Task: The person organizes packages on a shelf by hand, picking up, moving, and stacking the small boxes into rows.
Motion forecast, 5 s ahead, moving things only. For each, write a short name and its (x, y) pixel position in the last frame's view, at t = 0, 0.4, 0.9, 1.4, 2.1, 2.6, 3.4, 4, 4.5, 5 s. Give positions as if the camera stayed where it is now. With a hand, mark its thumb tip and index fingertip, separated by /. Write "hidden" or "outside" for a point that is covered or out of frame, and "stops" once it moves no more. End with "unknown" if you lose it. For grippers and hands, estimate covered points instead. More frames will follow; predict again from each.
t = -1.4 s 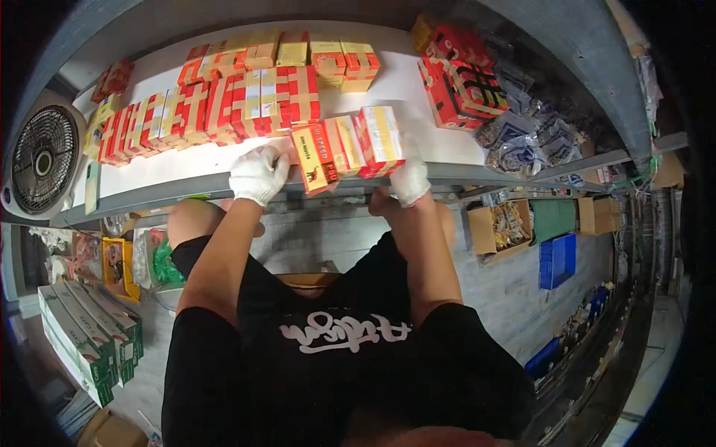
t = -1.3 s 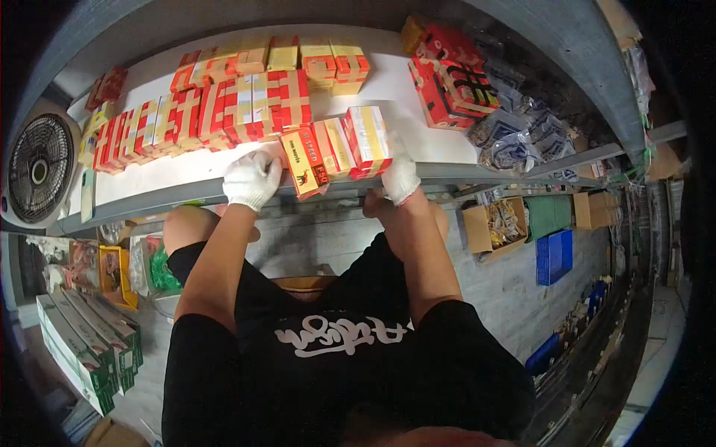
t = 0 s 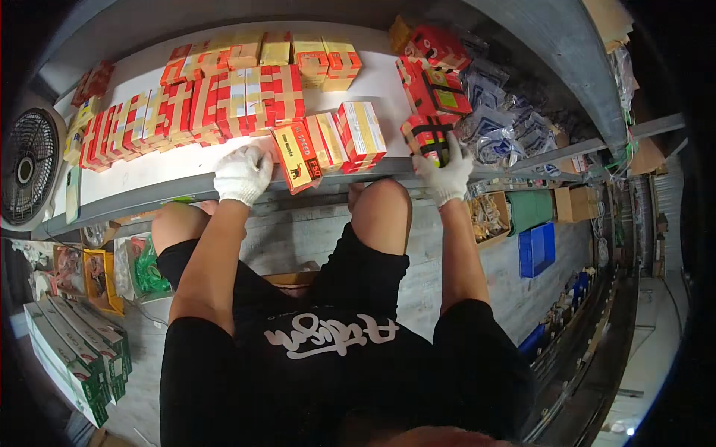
red and green box with crossed black tape: (431, 139) (412, 141) (404, 157) stops
red and green box with black tape: (441, 94) (441, 94) (434, 85) (432, 117) (424, 149) stops
red and green box with black tape: (420, 98) (420, 98) (420, 98) (420, 98) (430, 97) (432, 95) (468, 76) (440, 123) (443, 128) (443, 128)
right hand: (415, 160)/(452, 134) (403, 156)/(442, 132) (423, 97)/(458, 77) (424, 139)/(456, 107) (436, 97)/(458, 88) (422, 110)/(451, 83) (462, 95)/(488, 68) (435, 123)/(458, 95) (482, 147)/(460, 130) (472, 140)/(452, 130)

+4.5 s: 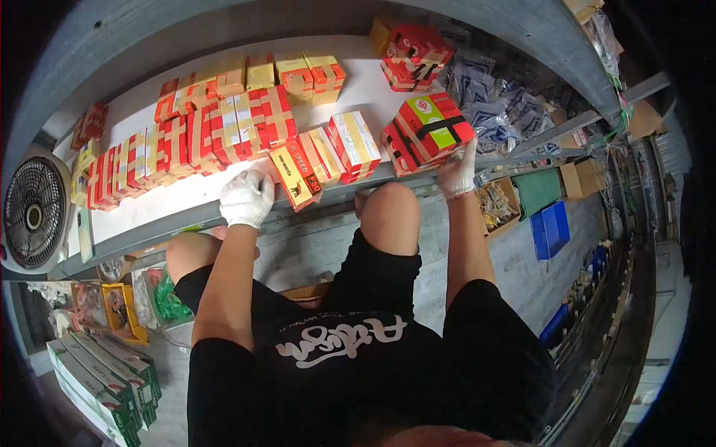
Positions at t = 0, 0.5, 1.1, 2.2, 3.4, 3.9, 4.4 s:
left hand: (268, 177)/(257, 181) (267, 178)/(257, 184) (266, 177)/(258, 184) (266, 176)/(253, 181) (269, 178)/(257, 180) (257, 176)/(255, 182) (430, 114)/(388, 87)
right hand: (475, 138)/(452, 124) (465, 133)/(443, 125) (427, 119)/(412, 115) (435, 114)/(417, 106) (435, 134)/(432, 125) (445, 142)/(437, 134) (443, 162)/(450, 156)

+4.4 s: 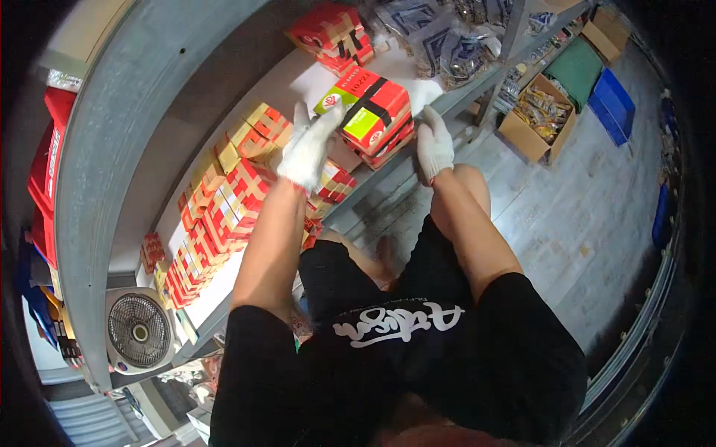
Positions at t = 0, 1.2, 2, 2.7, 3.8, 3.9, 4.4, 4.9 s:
red and green box with crossed black tape: (385, 155) (375, 89) (364, 86) stops
red and green box with black tape: (381, 144) (376, 75) (362, 74) stops
red and green box with black tape: (364, 107) (369, 47) (357, 47) stops
small red box with white label and tan tape: (337, 180) (337, 180) (337, 180) (304, 171) (310, 163) (316, 156) (392, 104) (397, 114)
left hand: (334, 108)/(302, 102) (346, 28)/(356, 36) (238, 246)/(243, 235) (246, 255)/(247, 256) stops
right hand: (418, 122)/(428, 107) (365, 98)/(409, 62) (378, 124)/(390, 93) (289, 207)/(309, 154) (314, 188)/(322, 146) (316, 173)/(330, 140) (393, 123)/(405, 96) (312, 196)/(321, 157)

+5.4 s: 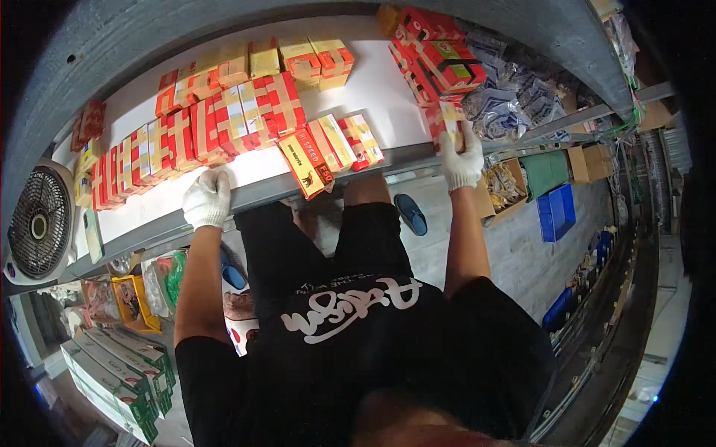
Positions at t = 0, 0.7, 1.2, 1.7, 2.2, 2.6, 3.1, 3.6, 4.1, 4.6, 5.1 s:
small red box with tan tape: (360, 141) (360, 141) (360, 141) (356, 127) (460, 118) (449, 112) (455, 118) stops
small orange-red box with tan top: (331, 143) (331, 143) (331, 143) (331, 143) (331, 143) (331, 143) (333, 136) (341, 132) (417, 125) (426, 131) (426, 131)
orange box with yellow animal label: (304, 163) (304, 163) (304, 163) (304, 163) (304, 163) (304, 163) (304, 163) (304, 163) (304, 163) (299, 158) (344, 155)
right hand: (443, 134)/(466, 123) (434, 138)/(458, 112) (372, 169)/(366, 143) (356, 148)/(362, 113) (455, 130)/(473, 113) (445, 119)/(461, 100) (349, 163)/(341, 138) (340, 150)/(346, 116) (408, 140)/(426, 119) (294, 191)/(308, 142) (349, 178)/(363, 146)

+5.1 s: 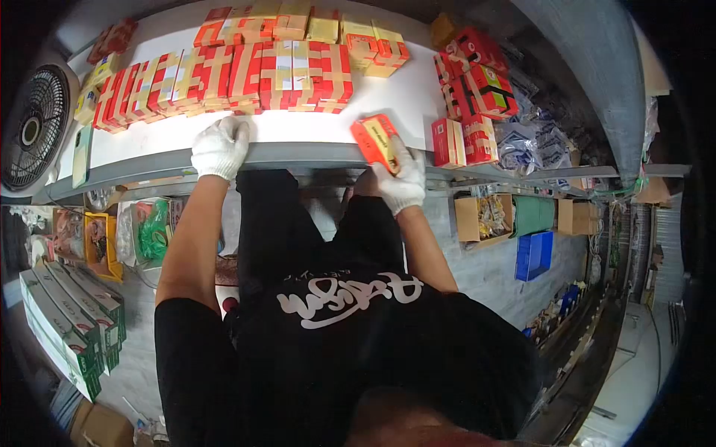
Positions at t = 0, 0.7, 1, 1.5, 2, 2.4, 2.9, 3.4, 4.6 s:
orange box with yellow animal label: (377, 142) (417, 129) (427, 126) (434, 144) stops
left hand: (243, 123)/(234, 126) (244, 123)/(235, 126) (243, 124)/(233, 126) (245, 132)/(240, 136) (372, 292)/(351, 280) outside outside/(458, 428) (468, 412)/(468, 406) outside/(480, 439)
right hand: (375, 166)/(397, 139) (393, 153)/(389, 130) (408, 148)/(404, 128) (368, 126)/(368, 116) (370, 121)/(372, 114) stops

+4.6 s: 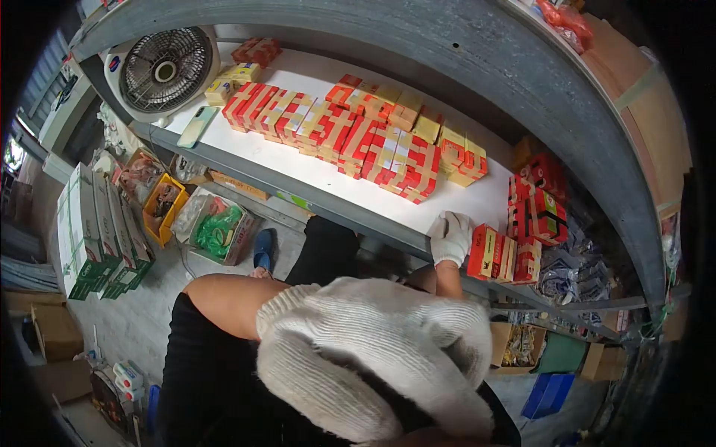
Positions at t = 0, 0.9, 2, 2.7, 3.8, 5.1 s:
small yellow and orange taped box: (473, 160) hidden hidden (466, 177) hidden (493, 190)
left hand: outside/(449, 425) (317, 176)/(310, 174) (321, 170)/(313, 169) (336, 175)/(329, 172) stops
right hand: (442, 221)/(447, 214) (444, 222)/(450, 216) (442, 220)/(446, 211) (458, 178)/(484, 162) (480, 170)/(499, 165) (444, 169)/(459, 161)

